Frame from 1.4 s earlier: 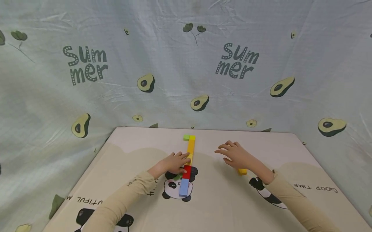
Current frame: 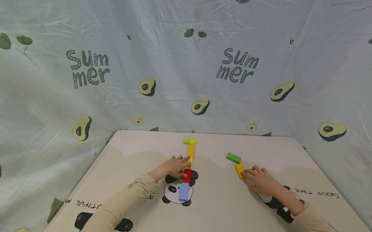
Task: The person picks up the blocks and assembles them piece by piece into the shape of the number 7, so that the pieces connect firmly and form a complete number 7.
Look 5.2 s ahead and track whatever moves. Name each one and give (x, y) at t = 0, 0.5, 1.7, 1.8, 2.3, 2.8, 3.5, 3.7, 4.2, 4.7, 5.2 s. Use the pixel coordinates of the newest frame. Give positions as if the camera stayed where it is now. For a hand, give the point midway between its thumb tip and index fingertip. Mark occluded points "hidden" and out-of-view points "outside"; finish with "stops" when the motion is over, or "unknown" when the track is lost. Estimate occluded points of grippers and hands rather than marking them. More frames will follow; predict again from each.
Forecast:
yellow rectangular block: (240, 171) (240, 172) (239, 171) (239, 171) (239, 172) (241, 174) (241, 174) (240, 174) (238, 173) (230, 165) (218, 157)
right hand: (243, 179) (240, 179) (237, 172) (236, 172) (236, 171) (237, 174) (237, 175) (237, 175) (234, 173) (227, 164) (217, 157)

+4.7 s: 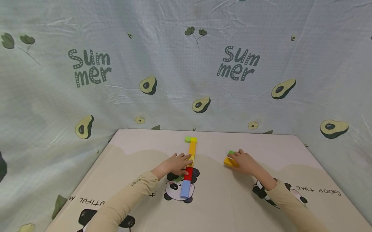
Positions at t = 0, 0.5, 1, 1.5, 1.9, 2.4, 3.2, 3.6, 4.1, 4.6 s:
yellow rectangular block: (231, 162) (219, 154) (207, 146) (194, 137) (187, 134) (184, 135) (180, 135) stops
right hand: (228, 162) (218, 155) (206, 146) (193, 139) (187, 138) (183, 138) (180, 141) (178, 143) (181, 144) (182, 142)

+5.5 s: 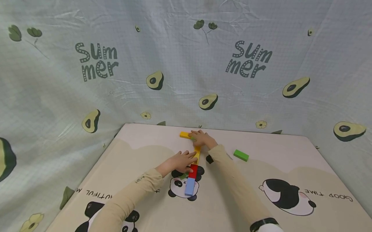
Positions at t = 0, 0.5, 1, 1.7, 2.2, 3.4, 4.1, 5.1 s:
right hand: (189, 138) (196, 136) (199, 135) (202, 137) (211, 144) (236, 155) stops

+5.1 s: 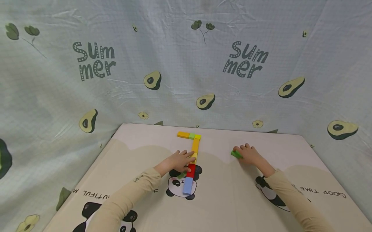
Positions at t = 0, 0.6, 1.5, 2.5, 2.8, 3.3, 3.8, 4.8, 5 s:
green rectangular block: (237, 154) (234, 154) (223, 149) (202, 139) (197, 136) (185, 134) (179, 134) (173, 133) (172, 131)
right hand: (234, 154) (232, 154) (221, 149) (201, 140) (195, 138) (185, 135) (177, 134) (175, 137) (175, 137)

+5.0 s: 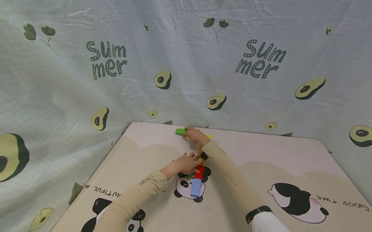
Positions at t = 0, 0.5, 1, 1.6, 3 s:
right hand: (183, 137) (184, 138) (184, 136) (185, 137) (191, 136)

